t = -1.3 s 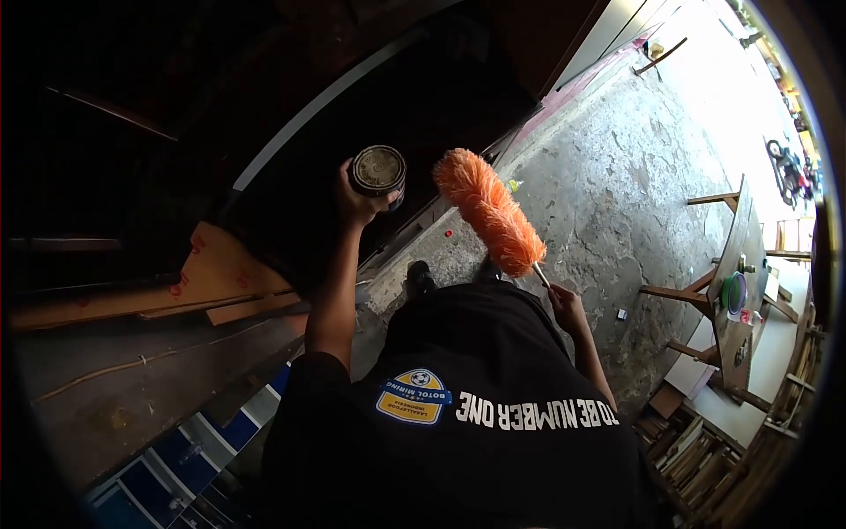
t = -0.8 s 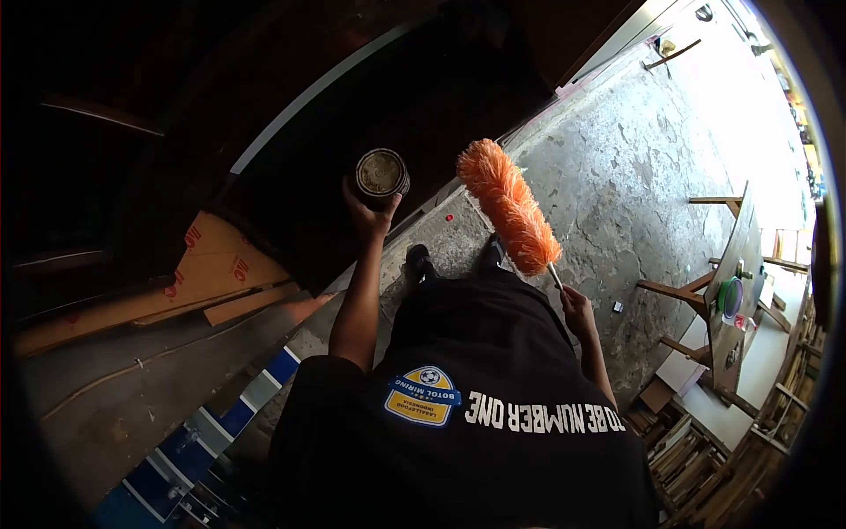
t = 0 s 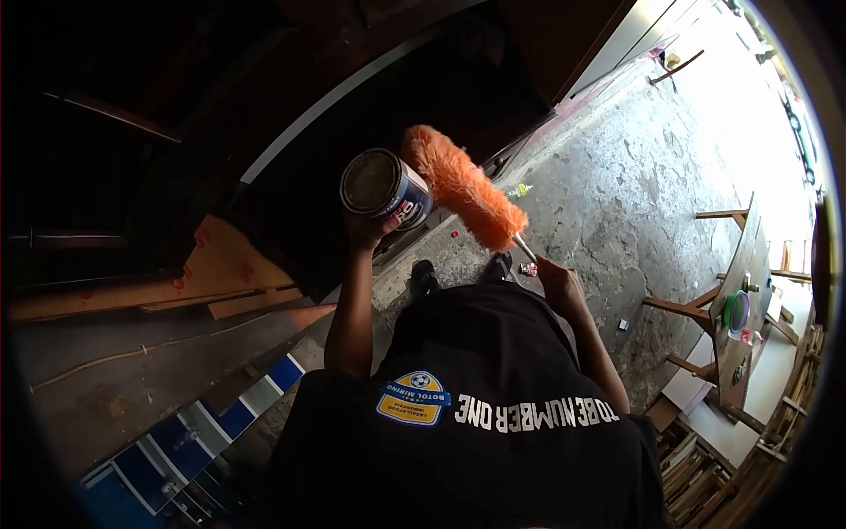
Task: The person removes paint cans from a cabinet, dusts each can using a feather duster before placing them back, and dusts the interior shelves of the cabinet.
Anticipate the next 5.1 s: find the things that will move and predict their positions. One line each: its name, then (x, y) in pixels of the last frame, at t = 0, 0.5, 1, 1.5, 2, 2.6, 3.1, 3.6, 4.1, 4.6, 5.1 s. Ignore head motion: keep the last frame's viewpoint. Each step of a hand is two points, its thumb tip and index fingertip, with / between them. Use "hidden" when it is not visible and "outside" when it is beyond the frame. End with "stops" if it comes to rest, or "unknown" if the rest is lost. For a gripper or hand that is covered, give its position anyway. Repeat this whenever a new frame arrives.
orange feather duster: (465, 189) (453, 130) (469, 171) (476, 175) (499, 208) (508, 217) (505, 213) (512, 208) (512, 208) (471, 176) (516, 184)
blue and white paint can: (385, 189) (381, 198) (384, 191) (391, 181) (392, 169) (381, 182) (382, 189) (390, 183) (402, 179) (412, 171) (460, 139)
left hand: (396, 220)/(368, 173) (356, 247)/(347, 162) (334, 205)/(339, 151) (396, 247)/(357, 151) (414, 192)/(370, 155) (408, 188)/(359, 191) (390, 211)/(350, 185) (417, 190)/(364, 190) (413, 207)/(397, 167) (443, 180)/(412, 155) (477, 171)/(445, 119)
right hand: (542, 268)/(539, 256) (566, 273)/(560, 256) (578, 277)/(572, 257) (574, 276)/(569, 257) (562, 285)/(559, 275) (566, 300)/(565, 294) (565, 292)/(565, 286) (563, 294)/(563, 287) (563, 294)/(562, 288) (544, 285)/(542, 273) (570, 281)/(567, 265)

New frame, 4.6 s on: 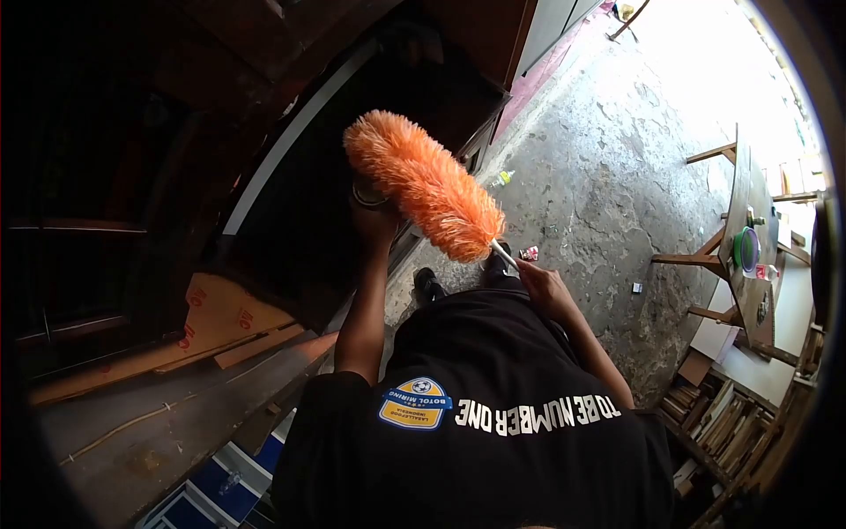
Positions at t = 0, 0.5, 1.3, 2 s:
orange feather duster: (427, 185) (472, 182) (505, 201) (523, 240)
blue and white paint can: (371, 193) (392, 158) (443, 136) (445, 172)
left hand: (403, 195)/(369, 177) (416, 185)/(374, 143) (464, 160)/(417, 114) (475, 188)/(412, 156)
right hand: (524, 276)/(520, 264) (550, 266)/(544, 250) (595, 255)/(584, 242) (612, 230)/(599, 220)

